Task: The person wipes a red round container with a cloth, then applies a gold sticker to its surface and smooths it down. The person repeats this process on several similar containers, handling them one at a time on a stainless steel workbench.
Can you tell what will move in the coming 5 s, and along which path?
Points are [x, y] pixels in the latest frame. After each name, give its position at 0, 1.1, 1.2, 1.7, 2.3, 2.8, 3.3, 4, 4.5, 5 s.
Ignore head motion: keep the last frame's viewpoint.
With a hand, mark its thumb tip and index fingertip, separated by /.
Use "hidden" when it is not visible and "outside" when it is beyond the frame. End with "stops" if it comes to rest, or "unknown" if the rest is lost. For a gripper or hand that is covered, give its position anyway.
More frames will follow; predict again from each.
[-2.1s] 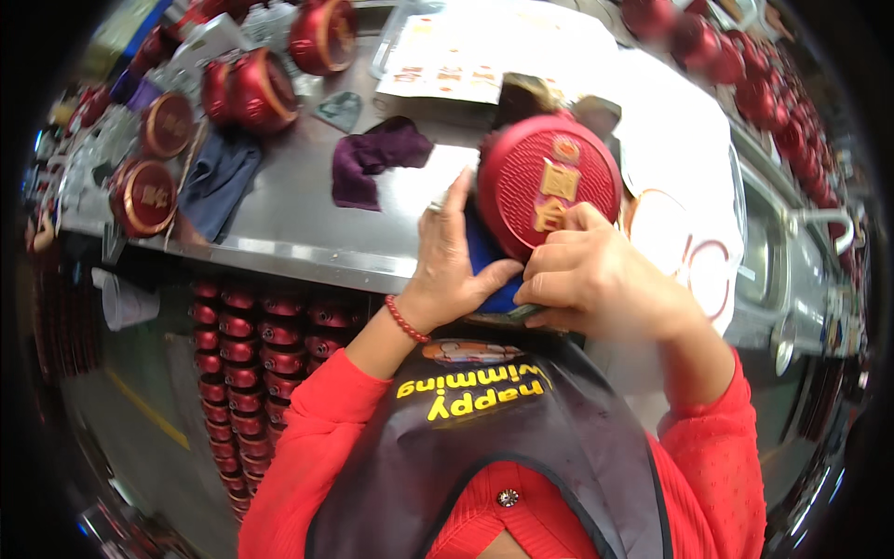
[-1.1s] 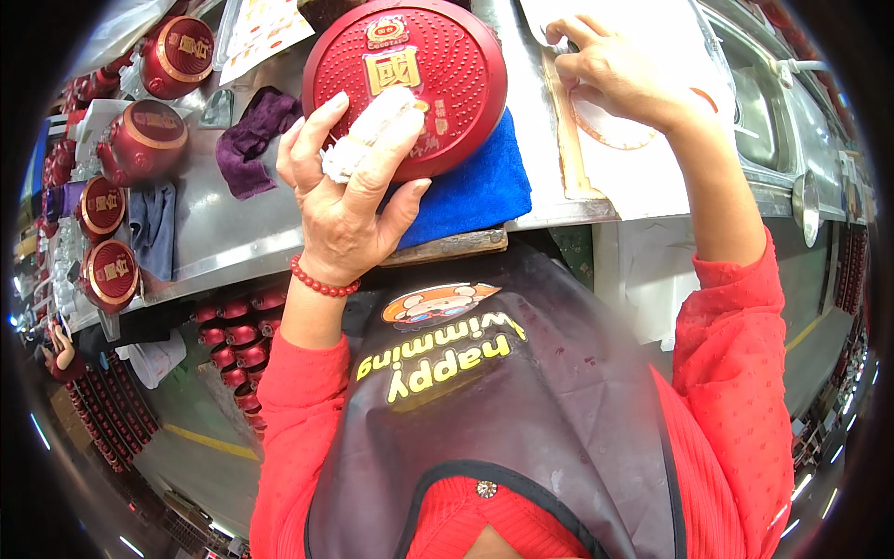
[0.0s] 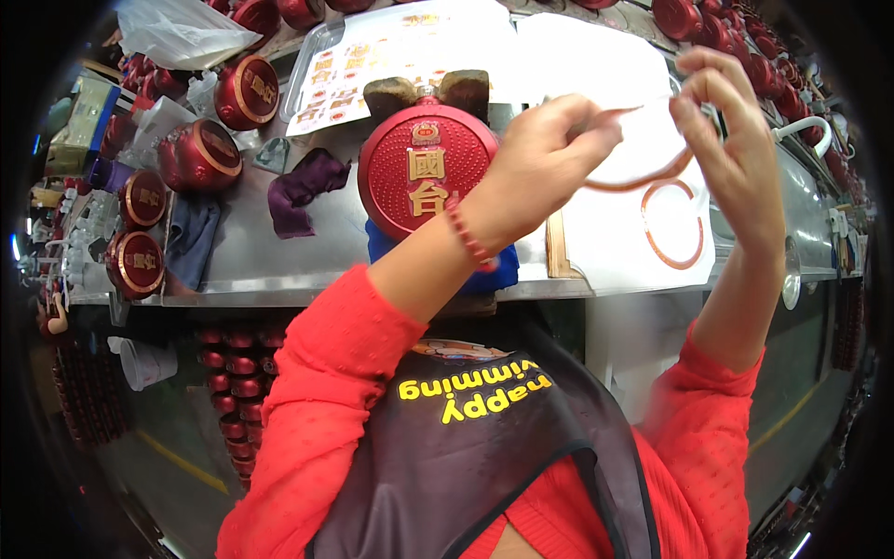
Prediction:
gold ring sticker: [636, 151] [415, 111] [419, 109] [410, 107] [413, 110] [411, 110] [409, 109] [401, 112] [389, 117] [370, 140]
left hand: [613, 145]/[608, 130] [408, 126]/[394, 137] [409, 125]/[392, 136] [405, 127]/[388, 138] [405, 133]/[389, 141] [405, 134]/[389, 141] [407, 132]/[392, 141] [402, 134]/[384, 146] [389, 117]/[391, 148] [389, 218]/[370, 236]
right hand: [675, 106]/[677, 97] [468, 120]/[485, 121] [468, 116]/[485, 116] [470, 147]/[458, 114] [471, 154]/[459, 119] [472, 158]/[453, 116] [469, 152]/[452, 116] [466, 151]/[445, 111] [464, 153]/[434, 114] [468, 151]/[438, 114]

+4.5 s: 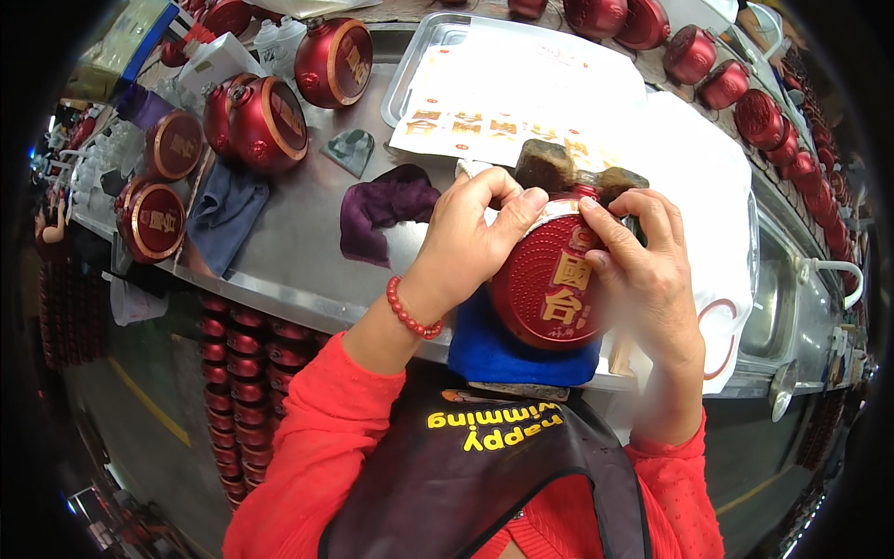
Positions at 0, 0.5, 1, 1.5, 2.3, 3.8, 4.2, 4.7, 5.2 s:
gold ring sticker: [562, 208] [536, 223] [567, 209] [541, 220] [538, 220] [542, 217] [566, 207] [581, 206] [581, 204]
left hand: [540, 188]/[520, 214] [506, 301]/[471, 304] [550, 204]/[525, 204] [511, 269]/[511, 201] [532, 304]/[504, 207] [512, 277]/[502, 206] [532, 295]/[543, 201] [547, 258]/[566, 199] [541, 283]/[564, 203]
right hand: [594, 252]/[588, 207] [599, 252]/[592, 207] [599, 250]/[593, 208] [603, 247]/[595, 207] [602, 242]/[595, 202] [602, 244]/[595, 203] [603, 249]/[601, 198] [603, 258]/[604, 208] [613, 267]/[632, 207]

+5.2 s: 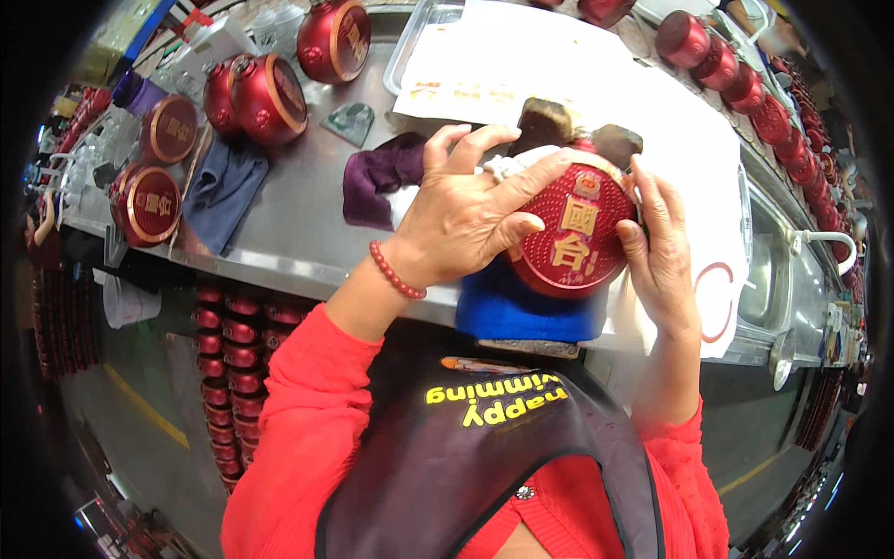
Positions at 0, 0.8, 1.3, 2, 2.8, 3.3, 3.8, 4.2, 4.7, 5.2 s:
red round bottle with gold characters: [570, 224] [564, 216] [566, 210] [563, 221] [574, 223] [577, 233] [584, 238] [584, 240] [574, 233] [577, 238]
gold ring sticker: [581, 158] [546, 164] [546, 164] [546, 164] [606, 171] [624, 210] [621, 223] [621, 231] [616, 220] [616, 231]
green plastic scraper: hidden [582, 257] [567, 256] [656, 253] [636, 179] hidden hidden hidden [641, 238] [648, 263]
left hand: [549, 229]/[566, 155] [509, 262]/[510, 234] [510, 263]/[509, 236] [505, 281]/[506, 256] [583, 232]/[589, 162] [598, 229]/[600, 167] [613, 254]/[618, 187] [610, 260]/[626, 193] [588, 228]/[600, 171] [604, 246]/[621, 190]
right hand: [614, 221]/[629, 162] [582, 255]/[585, 225] [568, 254]/[567, 226] [659, 239]/[662, 205] [642, 226]/[629, 183] [632, 248]/[633, 250] [613, 261]/[617, 257] [605, 296]/[610, 290] [627, 259]/[620, 210] [615, 282]/[625, 244]

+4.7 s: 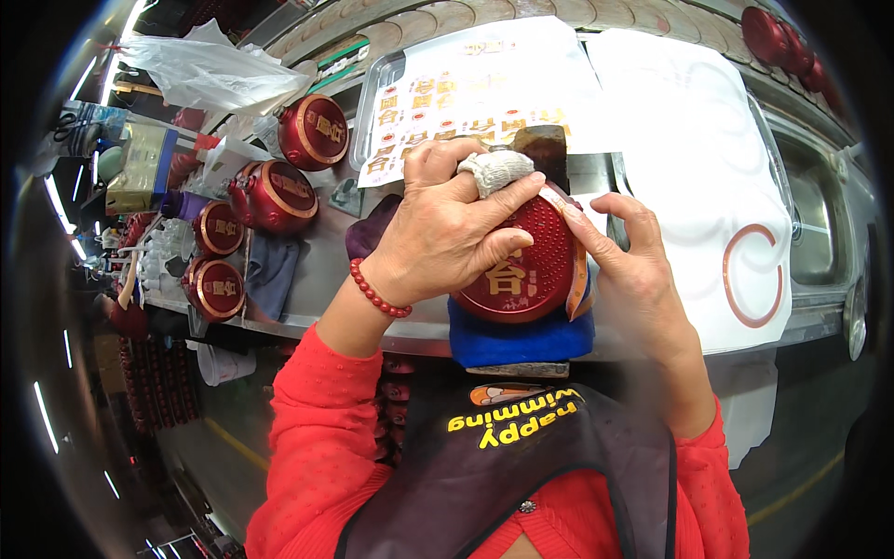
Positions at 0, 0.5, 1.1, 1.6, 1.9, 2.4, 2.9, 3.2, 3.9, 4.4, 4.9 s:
red round bottle with gold characters: [517, 254] [517, 259] [518, 255] [508, 237] [511, 252] [511, 245] [505, 240] [506, 241] [505, 237] [505, 237] [507, 229]
gold ring sticker: [571, 224] [571, 236] [576, 250] [562, 209] [570, 226] [550, 191] [549, 190] [551, 192] [550, 188] [549, 187] [544, 184]
green plastic scraper: [616, 232] [628, 258] [630, 260] hidden hidden hidden hidden hidden hidden hidden [595, 255]
left hand: [529, 245]/[532, 180] [549, 259]/[560, 191] [562, 283]/[577, 216] [560, 354]/[547, 307] [543, 251]/[558, 198] [569, 290]/[574, 234] [562, 307]/[553, 285] [535, 313]/[549, 308] [553, 318]/[564, 290] [554, 324]/[559, 289] [549, 297]/[555, 287]
right hand: [614, 257]/[571, 212] [601, 287]/[582, 247] [608, 281]/[596, 240] [602, 262]/[580, 214] [577, 290]/[571, 241] [616, 270]/[601, 222] [589, 288]/[568, 240] [601, 284]/[569, 238] [572, 248]/[577, 196] [567, 250]/[576, 196] [561, 267]/[582, 194]

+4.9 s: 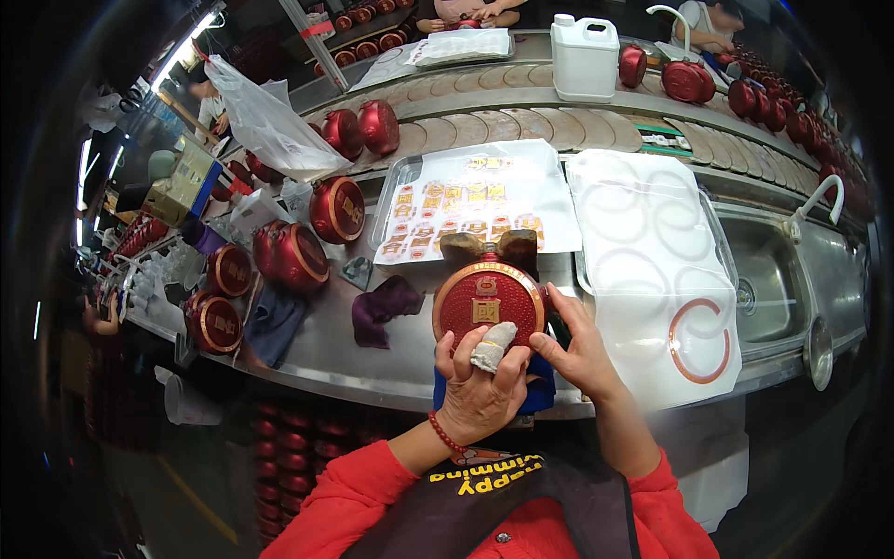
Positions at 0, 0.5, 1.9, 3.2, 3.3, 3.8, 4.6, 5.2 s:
gold ring sticker: [520, 274] [519, 273] [522, 273] [521, 272] [520, 272] [517, 268] [501, 262] [507, 259]
left hand: [519, 363]/[524, 349] [495, 383]/[507, 368] [527, 383]/[507, 356] [525, 355]/[506, 325] [523, 356]/[505, 325] [486, 368]/[468, 343] [463, 363]/[455, 356] [500, 368]/[439, 315]
right hand: [529, 339]/[549, 284] [529, 348]/[552, 285] [537, 333]/[550, 288] [539, 332]/[550, 286] [540, 333]/[550, 287] [528, 390]/[520, 352] [525, 382]/[539, 335] [510, 366]/[564, 299]

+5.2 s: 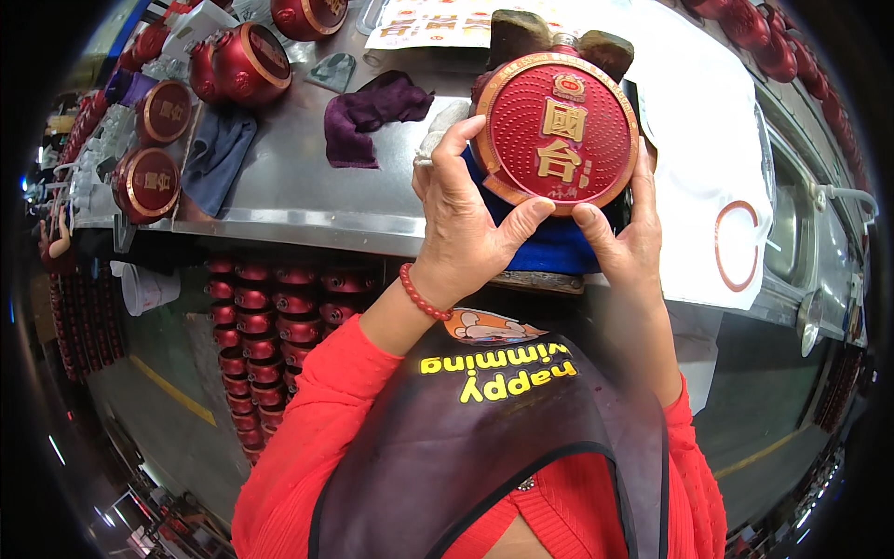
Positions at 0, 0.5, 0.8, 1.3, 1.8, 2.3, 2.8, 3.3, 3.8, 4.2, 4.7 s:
gold ring sticker: [587, 67] [568, 60] [562, 60] [566, 59] [565, 60] [579, 63] [581, 64] [576, 63] stops
left hand: [553, 210]/[474, 120] [514, 203]/[487, 189] [508, 183]/[488, 174] [477, 202]/[498, 176] [522, 195]/[471, 154] [553, 220]/[463, 110] [554, 225]/[464, 104] [549, 223]/[464, 104] [512, 190]/[485, 168] [508, 181]/[482, 159] [546, 209]/[464, 113]

